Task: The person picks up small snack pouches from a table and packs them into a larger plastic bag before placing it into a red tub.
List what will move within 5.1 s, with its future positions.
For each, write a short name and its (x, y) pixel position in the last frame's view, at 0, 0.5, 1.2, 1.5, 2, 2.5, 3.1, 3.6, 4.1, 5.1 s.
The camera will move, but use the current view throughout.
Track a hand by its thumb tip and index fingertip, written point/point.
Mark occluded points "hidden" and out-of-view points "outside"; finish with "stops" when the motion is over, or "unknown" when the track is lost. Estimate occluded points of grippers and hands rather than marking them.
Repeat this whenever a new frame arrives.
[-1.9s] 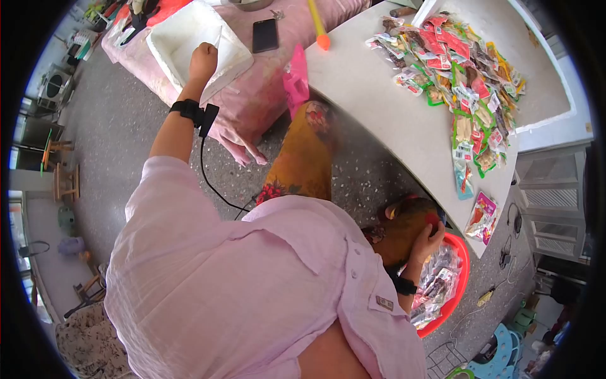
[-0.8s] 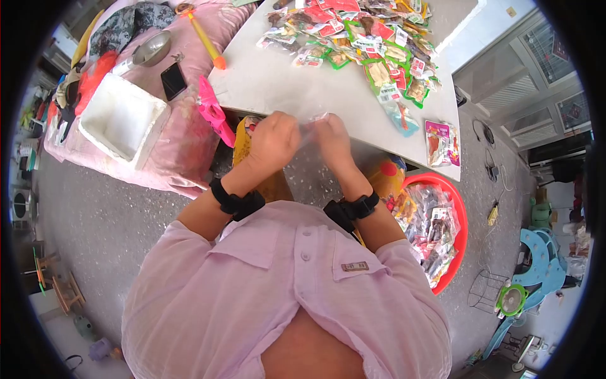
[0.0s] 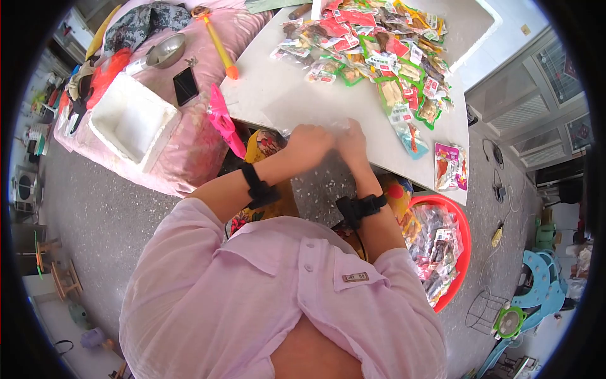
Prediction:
clear plastic bag: (308, 112) (322, 129) (326, 137) (327, 145) (319, 127) (276, 93) (268, 90) (267, 91) (270, 90) (279, 99)
clear pouch of dark meat with white label: (299, 59) (299, 59) (331, 82) (326, 84) (326, 84) (326, 84) (326, 84) (326, 84) (367, 88) (338, 128)
green-edged snack pouch: (324, 70) (328, 70) (355, 89) (356, 94) stops
left hand: (323, 147)/(327, 140) (326, 88)/(322, 77) (349, 87)/(338, 77) (349, 123)/(345, 104) (317, 132)/(314, 131) (300, 118)/(300, 116) (301, 115)/(300, 113) (302, 115)/(301, 113) (302, 110)/(299, 110) (320, 121)/(317, 120)
right hand: (343, 130)/(346, 119) (350, 127)/(357, 116) (350, 129)/(357, 118) (351, 128)/(358, 117) (336, 126)/(339, 120) (410, 131)/(408, 124) (355, 93)/(363, 84) (351, 95)/(359, 89) (388, 80)/(394, 72) (340, 100)/(342, 91)

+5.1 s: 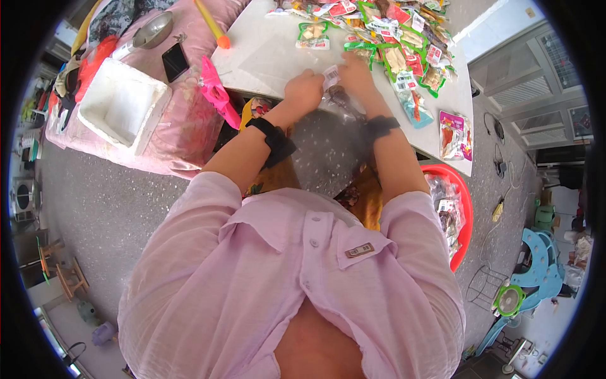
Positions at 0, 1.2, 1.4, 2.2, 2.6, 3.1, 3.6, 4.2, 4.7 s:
clear plastic bag: (275, 64) (294, 72) (293, 69) (314, 77) (316, 70) (313, 72) (315, 74) (309, 80) (293, 71)
clear pouch of dark meat with white label: (338, 94) (317, 77) (306, 70) (286, 51) (296, 60) stops
clear pouch of dark meat with white label: (281, 11) (281, 11) (281, 11) (281, 11) (281, 11) outside (292, 3) (342, 71) (334, 106)
left hand: (319, 85)/(317, 85) (331, 90)/(329, 90) (332, 92)/(329, 91) (316, 65)/(312, 59) (274, 19)/(281, 4) (278, 8)/(280, 5) (289, 8)/(289, 3) (342, 111)/(340, 100) (334, 105)/(339, 101)
right hand: (340, 64)/(342, 55) (345, 94)/(346, 92) (331, 91)/(333, 91) (360, 92)/(360, 85) (355, 93)/(357, 86) (355, 94)/(357, 86) (361, 85)/(363, 81) (356, 105)/(357, 96) (366, 139)/(371, 124)

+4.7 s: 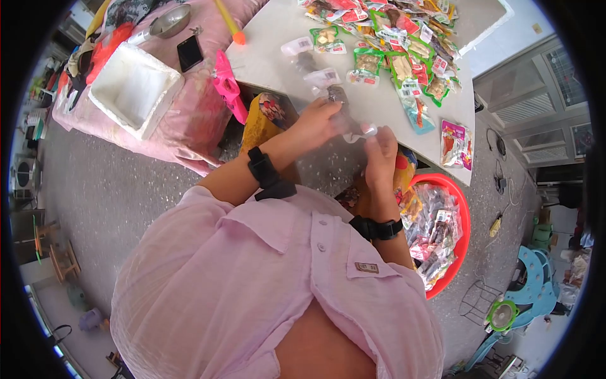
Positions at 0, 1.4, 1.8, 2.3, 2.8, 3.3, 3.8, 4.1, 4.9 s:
clear plastic bag: (305, 68) (305, 67) (309, 74) (303, 75) (320, 77) (325, 81) (316, 77) (303, 72) (297, 70)
clear pouch of dark meat with white label: (341, 106) (351, 105) (323, 83) (297, 80) (306, 79) (305, 81) (298, 76) (295, 76) (288, 75)
clear pouch of dark meat with white label: (323, 9) (323, 9) (323, 9) (323, 9) (323, 9) (320, 2) outside (338, 47) (375, 108)
left hand: (340, 103)/(346, 100) (329, 96)/(325, 94) (345, 104)/(341, 102) (338, 104)/(337, 102) (328, 33)/(323, 29) (338, 16)/(333, 11) outside (315, 64)/(315, 62) (335, 84)/(331, 81)
right hand: (369, 137)/(375, 124) (380, 117)/(377, 112) (357, 102)/(354, 97) (337, 89)/(332, 87) (366, 96)/(369, 90) (368, 95)/(371, 86) (369, 94)/(371, 89) (349, 92)/(348, 90) (384, 132)/(379, 126)

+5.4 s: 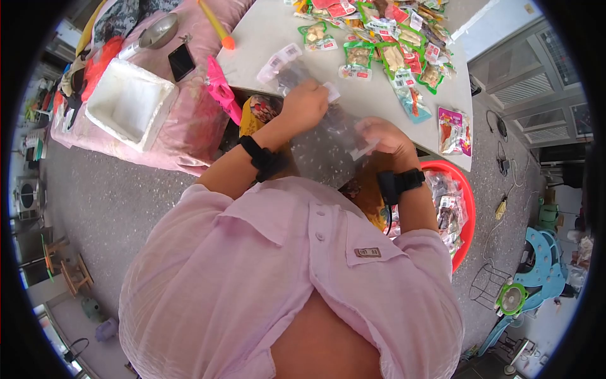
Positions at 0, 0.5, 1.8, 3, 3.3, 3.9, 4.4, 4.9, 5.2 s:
clear plastic bag: (294, 76) (294, 75) (297, 84) (337, 69) (343, 107) (357, 146) (392, 173) (447, 222) (446, 243)
clear pouch of dark meat with white label: (343, 120) (320, 99) (298, 84) hidden hidden hidden hidden hidden hidden
left hand: (324, 100)/(321, 98) (324, 107)/(322, 106) (339, 103)/(339, 101) (311, 68)/(318, 60) (328, 84)/(337, 80) (347, 126)/(347, 126) (361, 137)/(364, 129) (307, 132)/(306, 130) (299, 139)/(297, 138)
right hand: (367, 131)/(356, 127) (353, 114)/(347, 111) (343, 100)/(343, 97) (371, 100)/(388, 83) (372, 107)/(378, 90) (370, 164)/(375, 145) (401, 176)/(407, 174) (455, 234)/(452, 235) (455, 255)/(452, 253)

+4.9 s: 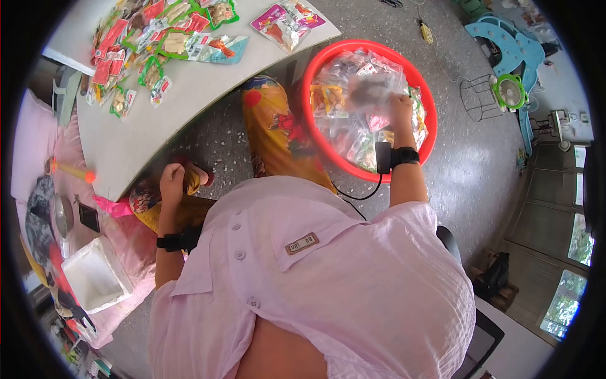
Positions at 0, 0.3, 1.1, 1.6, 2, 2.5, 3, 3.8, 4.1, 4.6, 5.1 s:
clear plastic bag: (372, 93) (397, 107) (390, 79) hidden hidden hidden hidden hidden hidden hidden hidden
clear plastic bag: hidden hidden hidden hidden hidden hidden hidden hidden (100, 265) (84, 249) (138, 167)
left hand: (180, 169)/(180, 167) (186, 177)/(185, 176) (187, 169)/(187, 169) (302, 172)/(310, 159) (305, 170)/(309, 148) (285, 190)/(288, 168) (273, 198)/(280, 171) (102, 263)/(97, 268) (105, 268)/(106, 268) (89, 254)/(92, 252) (131, 176)/(134, 176)
right hand: (390, 95)/(389, 97) (416, 108)/(413, 109) (411, 93)/(409, 92) (364, 11)/(362, 10) outside outside outside (211, 72)/(210, 68) (209, 73)/(208, 69) (196, 77)/(195, 72) (135, 159)/(137, 154)

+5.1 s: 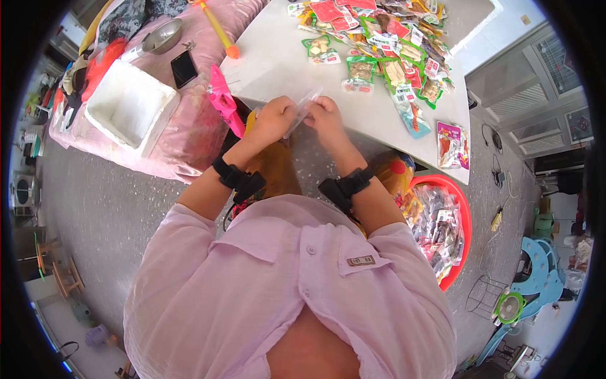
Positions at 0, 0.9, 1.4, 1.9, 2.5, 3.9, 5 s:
green-edged snack pouch: (360, 73) (360, 73) (360, 73) (349, 103) (339, 93) (323, 90) (317, 83)
green pouch of pale round snacks: (320, 49) (320, 49) (320, 49) (320, 49) (320, 49) (318, 46) (386, 102)
clear plastic bag: (301, 110) (309, 77) (285, 71) (283, 72) (294, 76) (329, 97) (312, 86)
left hand: (291, 107)/(290, 109) (303, 88)/(303, 82) (320, 94)/(319, 91) (326, 91)/(325, 90) (332, 94)/(330, 92) (332, 63)/(330, 55) (353, 126)/(353, 118)
right hand: (309, 103)/(309, 101) (338, 87)/(344, 84) (366, 78)/(370, 81) (360, 106)/(364, 107) (352, 90)/(350, 88) (367, 96)/(368, 93) (387, 108)/(387, 102)

